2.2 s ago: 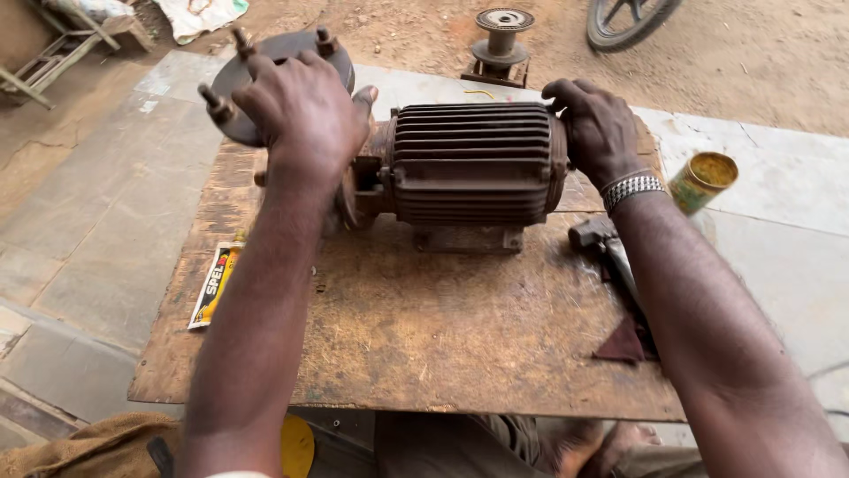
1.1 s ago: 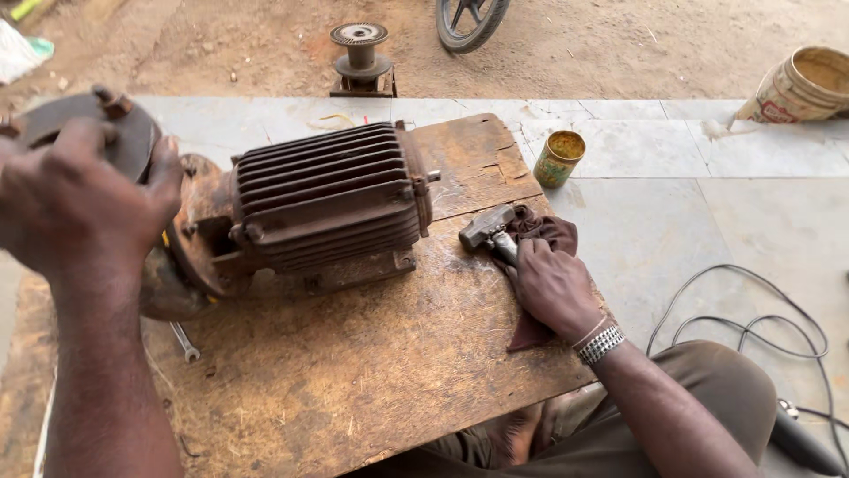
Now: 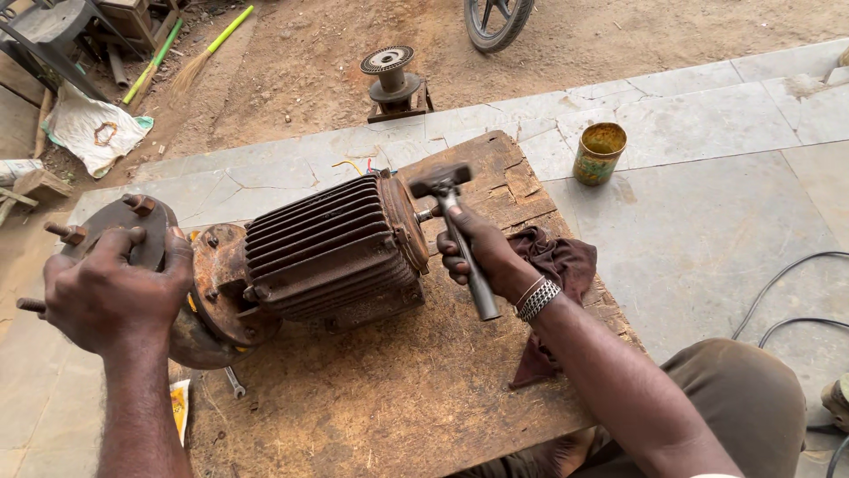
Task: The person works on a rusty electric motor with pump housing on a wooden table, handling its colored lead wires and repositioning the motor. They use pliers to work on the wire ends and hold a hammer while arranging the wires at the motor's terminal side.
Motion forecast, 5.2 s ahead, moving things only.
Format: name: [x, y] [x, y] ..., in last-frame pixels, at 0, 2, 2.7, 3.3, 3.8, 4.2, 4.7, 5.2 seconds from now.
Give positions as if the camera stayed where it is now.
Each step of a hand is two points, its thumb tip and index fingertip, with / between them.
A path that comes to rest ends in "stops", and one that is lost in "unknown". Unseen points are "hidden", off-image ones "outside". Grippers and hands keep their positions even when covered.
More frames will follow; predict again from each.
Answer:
rusty electric motor with pump housing: [279, 266] [378, 329] [378, 329] [378, 329] [374, 315] stops
metal-handled hammer: [458, 228] hidden [450, 347] stops
left hand: [164, 245]/[136, 242] [341, 438]/[338, 438] [398, 378]/[397, 377] [444, 353]/[443, 351] [407, 291]/[400, 291] stops
right hand: [465, 201]/[442, 206] [463, 344]/[457, 333] [451, 349]/[446, 341] [455, 349]/[451, 346] [456, 307]/[454, 302] [450, 308]/[448, 305] stops

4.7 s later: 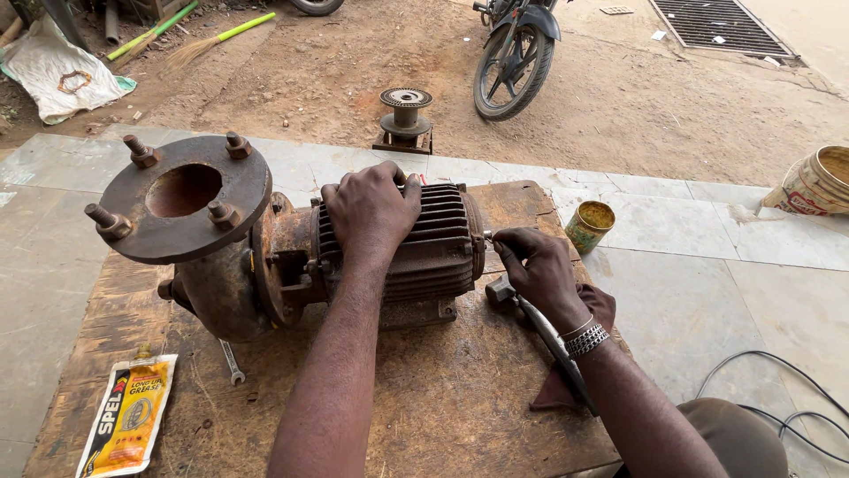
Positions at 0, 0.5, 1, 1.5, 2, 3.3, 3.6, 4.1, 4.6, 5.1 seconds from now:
rusty electric motor with pump housing: [325, 252] [315, 253] [315, 254] [314, 252] [304, 252] [285, 245] [282, 241] [279, 240] [279, 235] [288, 234]
left hand: [418, 177]/[395, 179] [410, 178]/[389, 184] [407, 178]/[386, 181] [407, 176]/[386, 181] [399, 175]/[382, 179] [388, 165]/[368, 172] [386, 162]/[365, 171] [395, 160]/[365, 171] [391, 152]/[366, 168] [476, 251]/[445, 164]
right hand: [496, 245]/[494, 240] [494, 242]/[492, 240] [485, 244]/[485, 238] [479, 235]/[477, 231] [454, 232]/[449, 236] [458, 203]/[467, 235] [465, 193]/[465, 228] [466, 202]/[462, 229] [471, 190]/[468, 216] [481, 187]/[478, 209]

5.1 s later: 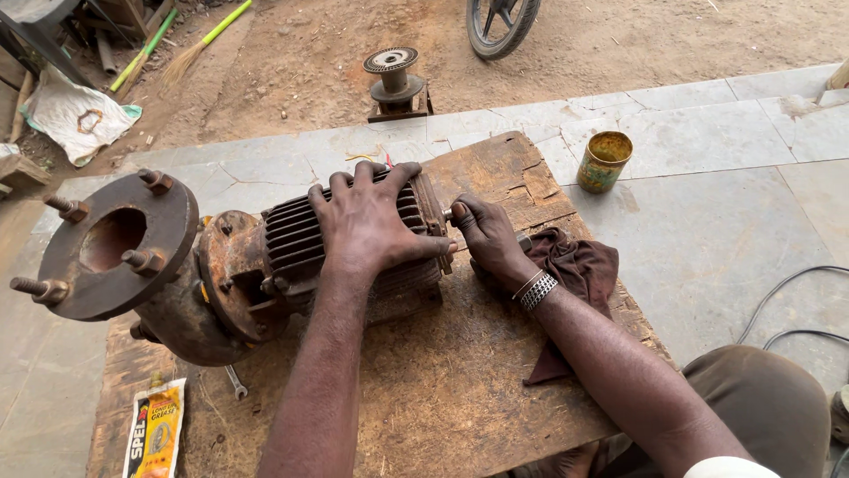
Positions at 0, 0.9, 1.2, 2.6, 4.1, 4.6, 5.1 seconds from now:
rusty electric motor with pump housing: [285, 259] [273, 263] [271, 265] [272, 265] [269, 270] [393, 233] [414, 196]
left hand: [449, 254]/[411, 171] [440, 268]/[400, 179] [438, 270]/[398, 181] [434, 266]/[394, 177] [438, 271]/[395, 179] [457, 235]/[408, 156] [466, 220]/[428, 152]
right hand: [441, 195]/[448, 211] [435, 202]/[444, 220] [434, 204]/[441, 217] [426, 213]/[438, 222] [435, 193]/[445, 230] [447, 206]/[454, 190] [461, 162]/[469, 204]

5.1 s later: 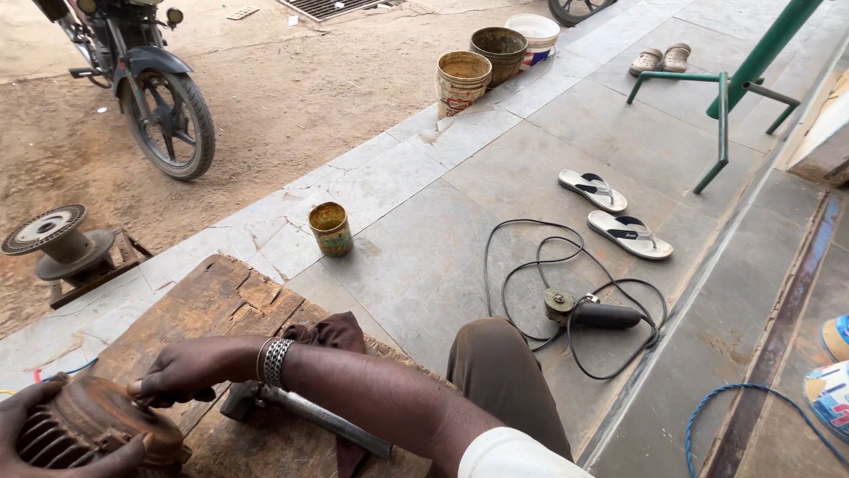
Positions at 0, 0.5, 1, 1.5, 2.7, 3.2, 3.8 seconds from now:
rusty electric motor with pump housing: [86, 432] outside outside outside outside outside [105, 470]
left hand: [177, 413]/[71, 371] [173, 404]/[36, 370] [117, 436]/outside outside outside outside outside
right hand: [51, 415]/[108, 446] [27, 336]/[60, 321] outside [4, 418]/[109, 409] outside outside [191, 451]/[163, 437]

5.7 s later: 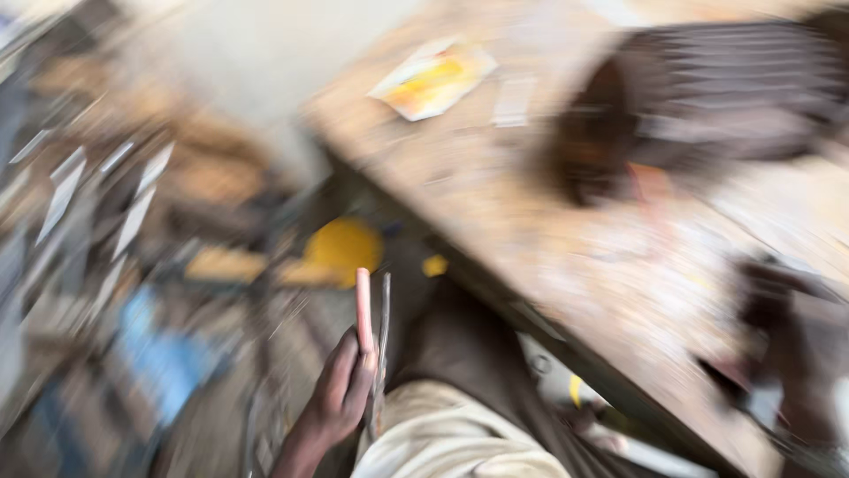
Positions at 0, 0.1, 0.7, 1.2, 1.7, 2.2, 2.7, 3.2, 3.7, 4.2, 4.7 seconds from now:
pliers with reddish handle: [371, 339] [463, 328] [737, 363] [847, 323] [731, 302] [758, 274] [733, 256] [724, 255] [722, 254] [732, 246] [773, 272]
colored motor lead wires: [653, 199] [653, 199] [653, 199] [681, 173] [704, 222] [751, 213] [741, 219] [719, 225] [700, 246] [707, 231] [721, 228]
left hand: [376, 350]/[383, 344] [458, 355]/[473, 343] [621, 217]/[668, 206] [725, 138]/[716, 135] [694, 231]/[702, 220] [742, 222]/[730, 206] [727, 234]/[732, 221] [719, 239]/[729, 234] [703, 258]/[701, 252] [742, 235]/[694, 226] [708, 251]/[701, 226]
right hand: outside/[807, 226] [831, 335]/[700, 263] [730, 389]/[729, 327] [814, 328]/[845, 286] [698, 330]/[699, 300] [713, 342]/[724, 265] [701, 303]/[689, 281] [716, 302]/[727, 270] [724, 294]/[733, 268] [687, 280]/[682, 254] [717, 315]/[723, 271]

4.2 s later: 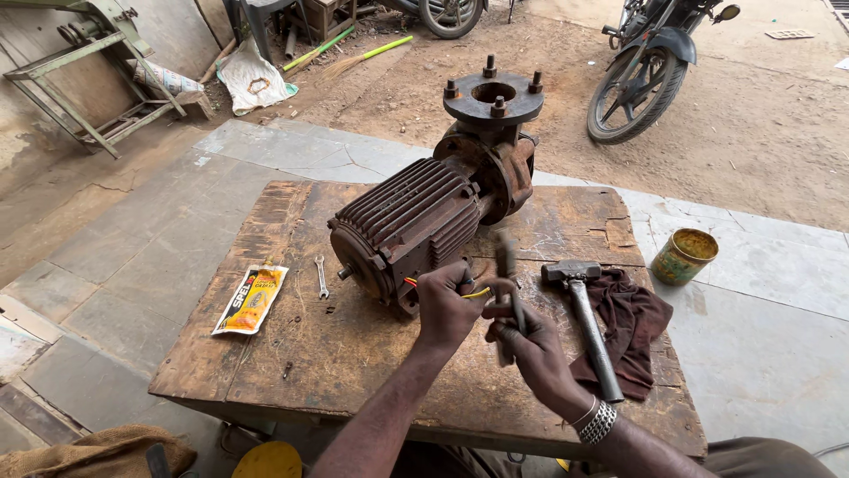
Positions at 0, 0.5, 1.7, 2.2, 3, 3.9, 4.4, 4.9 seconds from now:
pliers with reddish handle: [507, 285] [545, 284] [506, 289] [495, 297] [484, 290] [517, 274] [511, 279] [546, 276]
colored motor lead wires: [471, 292] [476, 285] [476, 277] [465, 285] [460, 279] [429, 283] [479, 273] [514, 280]
left hand: [502, 277]/[472, 290] [490, 301]/[477, 286] [497, 281]/[491, 273] [475, 289]/[475, 295] [491, 287]/[452, 302] [525, 287]/[493, 271] [513, 277]/[494, 288] [518, 286]/[507, 294]
right hand: [500, 326]/[485, 310] [538, 337]/[522, 302] [522, 337]/[511, 330] [527, 317]/[516, 294] [492, 341]/[475, 322] [530, 315]/[520, 292] [512, 313]/[499, 293] [537, 311]/[520, 291]

